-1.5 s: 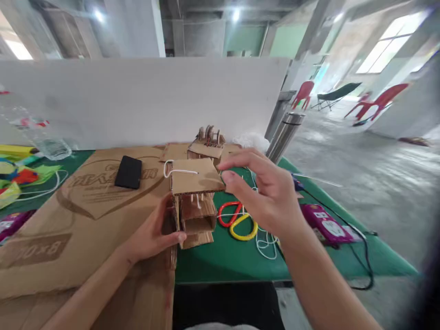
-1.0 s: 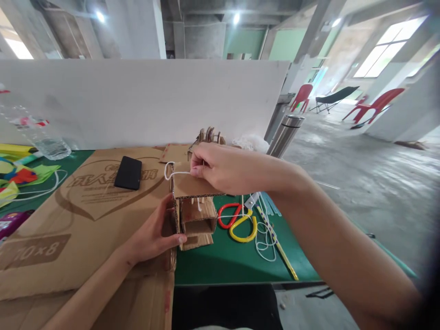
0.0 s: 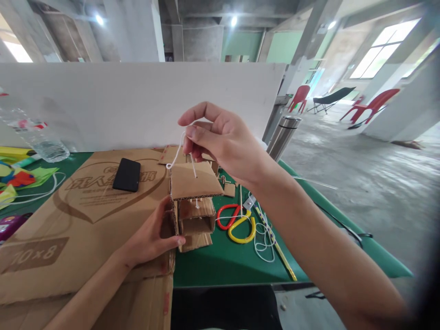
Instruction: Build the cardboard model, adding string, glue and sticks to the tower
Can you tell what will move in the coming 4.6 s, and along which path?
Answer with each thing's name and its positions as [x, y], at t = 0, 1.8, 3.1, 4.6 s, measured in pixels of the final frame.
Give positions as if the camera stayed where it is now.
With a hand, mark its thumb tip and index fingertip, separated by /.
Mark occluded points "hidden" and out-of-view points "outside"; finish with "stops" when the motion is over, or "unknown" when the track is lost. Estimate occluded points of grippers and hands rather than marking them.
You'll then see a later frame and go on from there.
short white string: [184, 139] [199, 164] [203, 179] [200, 185]
right hand: [185, 132]/[182, 126] [200, 142]/[204, 143] [250, 179]/[247, 179] [219, 161]/[216, 171]

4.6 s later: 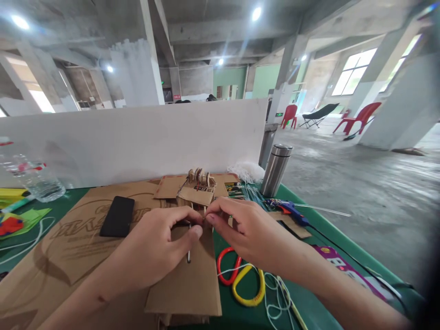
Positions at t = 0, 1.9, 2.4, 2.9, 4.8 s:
blue hot glue gun: [289, 210] [288, 208] [330, 173] hidden [271, 223]
left hand: [200, 226]/[208, 223] [201, 223]/[199, 229] [200, 221]/[198, 228] [193, 214]/[190, 221] [189, 213]/[185, 221]
right hand: [210, 215]/[208, 226] [289, 213]/[296, 219] [311, 191]/[320, 188] unknown

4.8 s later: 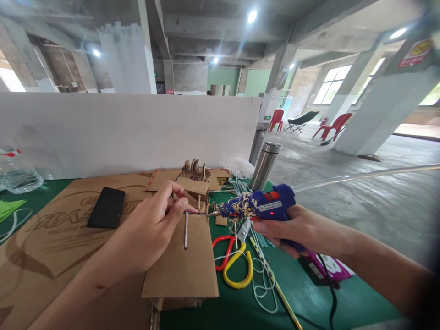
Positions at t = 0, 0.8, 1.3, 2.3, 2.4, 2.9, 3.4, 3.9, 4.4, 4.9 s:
blue hot glue gun: [265, 207] [262, 194] [275, 197] [281, 209] stops
left hand: [188, 197]/[183, 206] [191, 197]/[186, 206] [196, 203]/[191, 209] [203, 210]/[202, 218] [202, 211]/[201, 219] [196, 205]/[199, 219] stops
right hand: [248, 231]/[277, 243] [250, 212]/[255, 208] [273, 197]/[281, 208] [204, 209]/[203, 213] [205, 212]/[204, 216] [207, 214]/[206, 219] [208, 215]/[206, 220] [208, 214]/[208, 222] [209, 216]/[206, 219] [212, 208]/[208, 215]

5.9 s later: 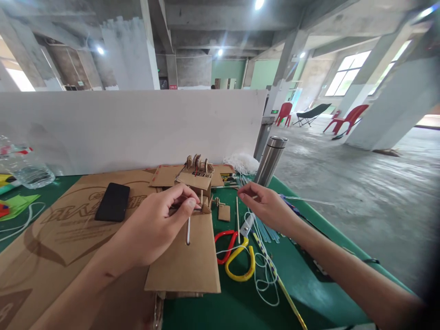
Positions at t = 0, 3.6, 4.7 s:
right hand: [240, 193]/[238, 196] [191, 207]/[200, 185] [234, 189]/[235, 183]

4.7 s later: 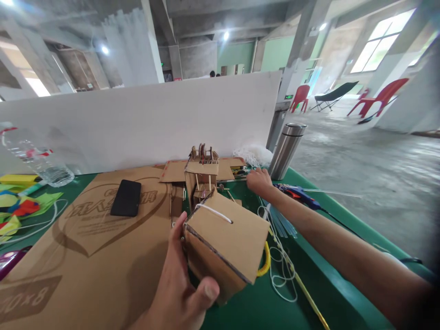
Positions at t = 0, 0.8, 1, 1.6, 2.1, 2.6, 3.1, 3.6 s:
cardboard box tower: hidden [229, 253] [232, 259] [195, 238] [199, 247] [204, 244] [198, 234] [196, 233]
small thin stick: hidden [238, 176] [246, 185] [223, 224] [216, 230] [222, 226] [216, 223] [212, 222]
right hand: [245, 183]/[246, 176] [243, 178]/[240, 179] [258, 181]/[255, 179] [233, 231]/[238, 225] [228, 224]/[219, 237] [231, 225]/[218, 229] [225, 224]/[218, 222] [219, 222]/[215, 220]

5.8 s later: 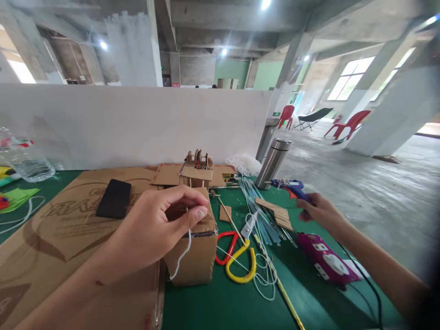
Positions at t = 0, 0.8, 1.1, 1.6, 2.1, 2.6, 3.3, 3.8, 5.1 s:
blue hot glue gun: hidden [269, 202] [267, 202] [265, 203] [269, 203] [273, 203] [288, 187] [290, 200] [293, 206]
left hand: [205, 210]/[208, 212] [182, 190]/[187, 194] [186, 195]/[191, 198] [189, 200]/[192, 203] [190, 200]/[193, 202] [195, 203]/[195, 204] [200, 210]/[198, 209] [205, 216]/[204, 221] [202, 221]/[204, 225]

